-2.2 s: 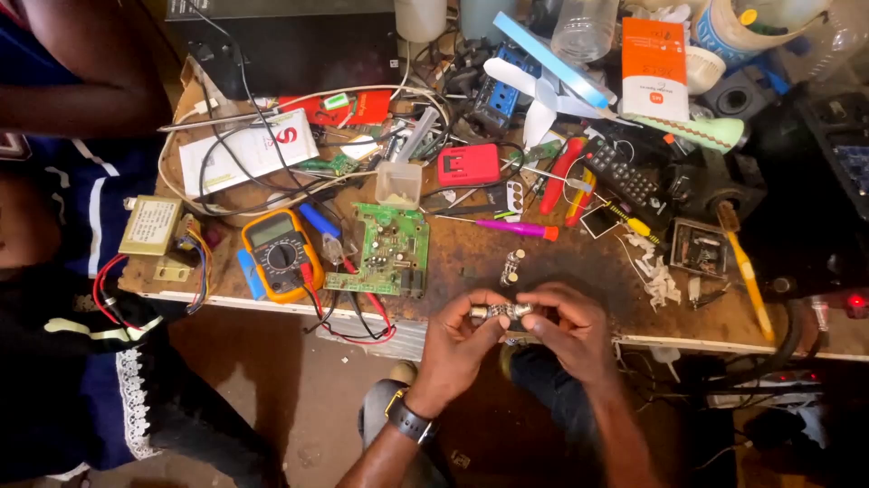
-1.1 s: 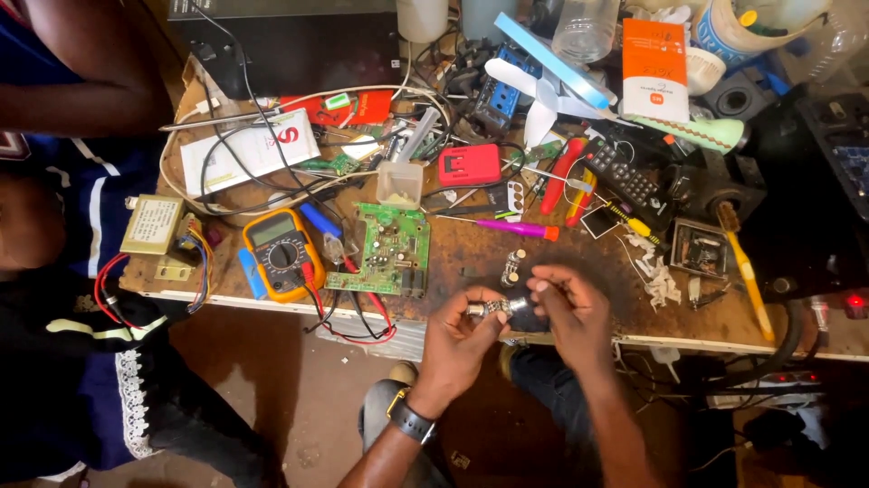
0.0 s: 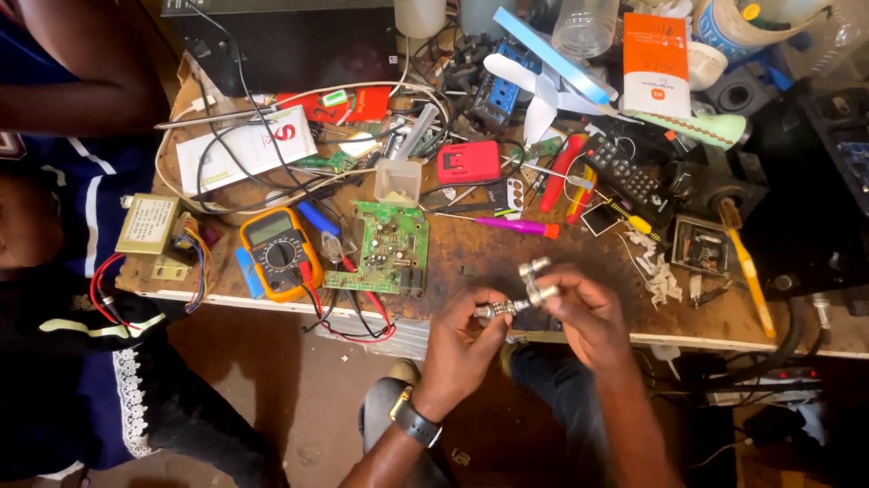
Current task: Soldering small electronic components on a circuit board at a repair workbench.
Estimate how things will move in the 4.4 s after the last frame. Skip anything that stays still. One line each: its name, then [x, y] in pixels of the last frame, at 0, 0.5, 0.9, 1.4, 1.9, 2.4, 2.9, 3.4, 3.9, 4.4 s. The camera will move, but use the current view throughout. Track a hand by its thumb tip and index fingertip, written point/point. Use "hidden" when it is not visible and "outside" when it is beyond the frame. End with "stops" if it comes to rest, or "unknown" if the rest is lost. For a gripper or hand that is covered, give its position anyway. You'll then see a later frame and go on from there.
joined pair of metal potentiometers: [536, 281] [521, 302] [519, 306] [515, 306] [507, 303] [508, 304] [506, 304] [509, 304] stops
right hand: [550, 304]/[540, 288] [534, 324]/[523, 304] [532, 331]/[522, 308] [525, 332]/[516, 305] [535, 313]/[532, 296] [530, 320]/[526, 300] [528, 320]/[522, 298] [521, 333]/[518, 303] [520, 331]/[516, 306] [523, 325]/[518, 301]

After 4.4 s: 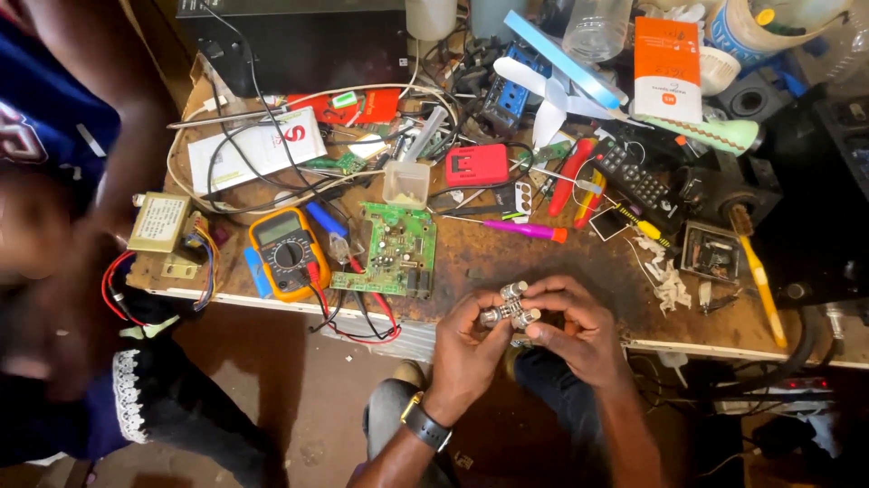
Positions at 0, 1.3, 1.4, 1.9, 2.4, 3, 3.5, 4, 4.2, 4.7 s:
right hand: [528, 330]/[524, 305] [540, 317]/[531, 299] stops

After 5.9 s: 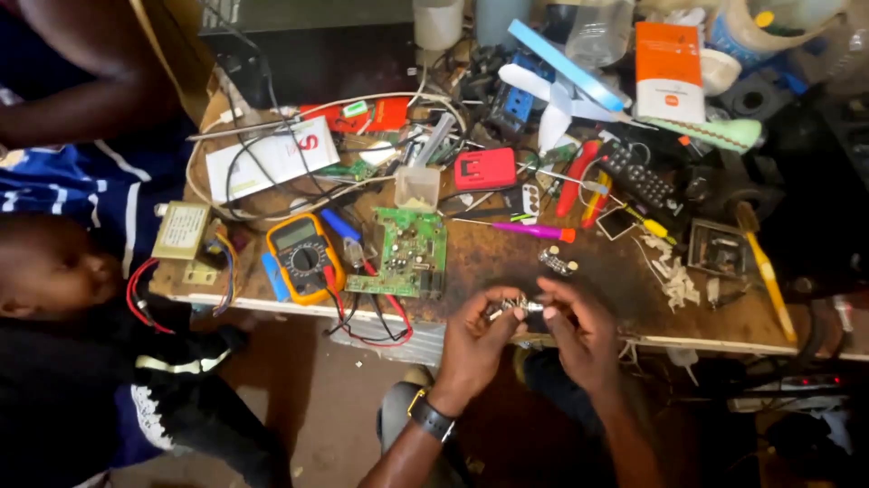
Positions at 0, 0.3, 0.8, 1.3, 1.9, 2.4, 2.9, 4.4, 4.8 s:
small metal potentiometer: [506, 308] [507, 309] [496, 297] [505, 298] [509, 296] [509, 293] [498, 289] [463, 256] [463, 256]
small metal potentiometer: [531, 306] [536, 302] [524, 290] [517, 293] [519, 294] [515, 299] [508, 293] [462, 254] [460, 249]
left hand: [521, 312]/[522, 295] [523, 314]/[515, 280] [503, 305]/[494, 286] [499, 306]/[503, 286] [501, 309]/[502, 284] [496, 308]/[498, 286] [469, 311]/[486, 291] [484, 309]/[444, 268] [491, 312]/[473, 282]
right hand: [550, 309]/[542, 281] [542, 313]/[535, 294] [527, 304]/[525, 286] [522, 305]/[522, 284] [520, 302]/[515, 284] [522, 307]/[514, 281] [521, 305]/[518, 286] [497, 303]/[472, 269] [502, 298]/[482, 267]

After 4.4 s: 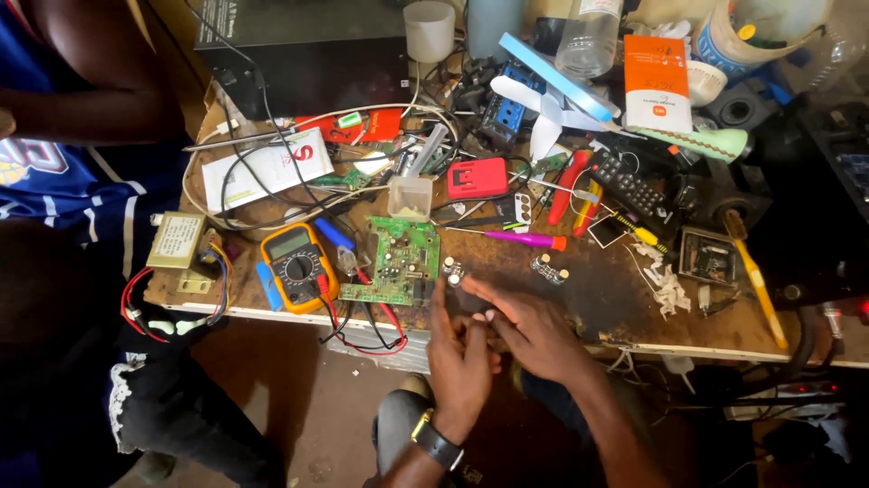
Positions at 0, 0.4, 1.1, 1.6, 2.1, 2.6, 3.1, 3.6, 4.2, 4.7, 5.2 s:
small metal potentiometer: [452, 264] [450, 259] [450, 259] [450, 259] [450, 259] [462, 257] [470, 256] [469, 262] [471, 261] [481, 256] [483, 254]
left hand: [475, 318]/[436, 277] [482, 322]/[465, 291] [481, 319]/[461, 290] [477, 323]/[450, 282] [477, 319]/[435, 275] [477, 317]/[438, 270] [478, 318]/[458, 283] [480, 316]/[456, 269] [482, 314]/[460, 270] [482, 314]/[461, 272] [486, 319]/[486, 309]
right hand: [487, 313]/[463, 279] [492, 307]/[473, 276] [491, 306]/[475, 280] [493, 306]/[478, 284] [481, 283]/[470, 268] [468, 258]/[452, 246] [480, 260]/[473, 247] [479, 262]/[486, 260] [480, 260]/[485, 255] [490, 257]/[481, 242] [486, 262]/[490, 253]

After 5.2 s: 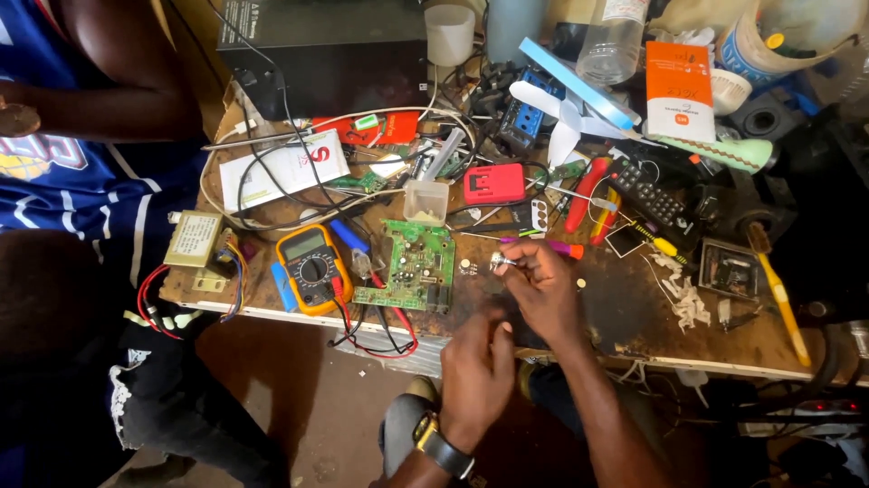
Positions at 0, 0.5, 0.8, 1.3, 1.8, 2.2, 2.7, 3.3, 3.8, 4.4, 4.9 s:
small metal potentiometer: [467, 267] [467, 267] [474, 272] [473, 286] [499, 313] [493, 306] [506, 309] [509, 308] [506, 308] [499, 312] [496, 315]
small metal potentiometer: [500, 260] [492, 271] [488, 279] [495, 278] [504, 267] [516, 291] [515, 294] [517, 294] [516, 298] [518, 304] [518, 305]
left hand: [502, 327]/[502, 316] [476, 324]/[483, 273] [474, 309]/[477, 287] [470, 295]/[467, 281] [487, 321]/[495, 316] [481, 311]/[483, 304] [497, 317]/[495, 310] [502, 316]/[499, 305] [504, 316]/[497, 303] [494, 319]/[496, 308] [489, 323]/[496, 313]
right hand: [502, 269]/[506, 259] [505, 271]/[482, 242] [498, 278]/[473, 262] [504, 278]/[491, 261] [509, 276]/[513, 267] [529, 301]/[527, 287] [528, 305]/[534, 299] [523, 310]/[529, 290] [521, 315]/[529, 299] [516, 317]/[523, 296] [515, 318]/[522, 300]

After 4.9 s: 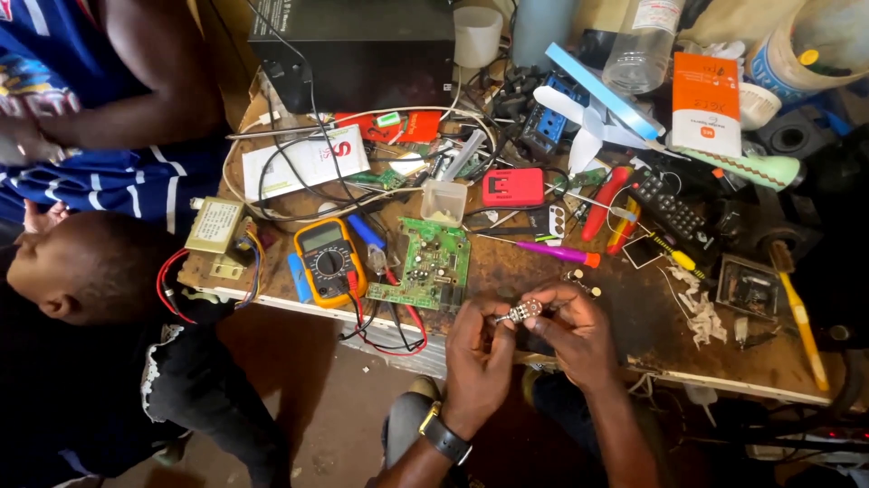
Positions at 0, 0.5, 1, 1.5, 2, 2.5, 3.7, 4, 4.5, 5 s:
small metal potentiometer: [515, 314] [509, 314] [512, 317] [510, 316] [511, 313] [508, 313] [500, 310] [501, 308] [493, 306] hidden
small metal potentiometer: [532, 308] [529, 310] [530, 312] [529, 313] [529, 307] [529, 309] [535, 287] [522, 277] [516, 272] [513, 267]
left hand: [503, 324]/[511, 314] [495, 324]/[506, 312] [497, 330]/[507, 316] [496, 324]/[508, 314] [496, 322]/[505, 312] [499, 319]/[506, 309] [496, 318]/[495, 307] [497, 314]/[495, 305] [488, 321]/[492, 298] [484, 316]/[489, 289]
right hand: [528, 321]/[536, 303] [524, 323]/[533, 307] [525, 322]/[532, 305] [524, 323]/[533, 307] [525, 322]/[531, 303] [527, 320]/[531, 304] [548, 295]/[541, 283] [520, 293]/[522, 272] [525, 276]/[513, 255] [518, 273]/[515, 245]

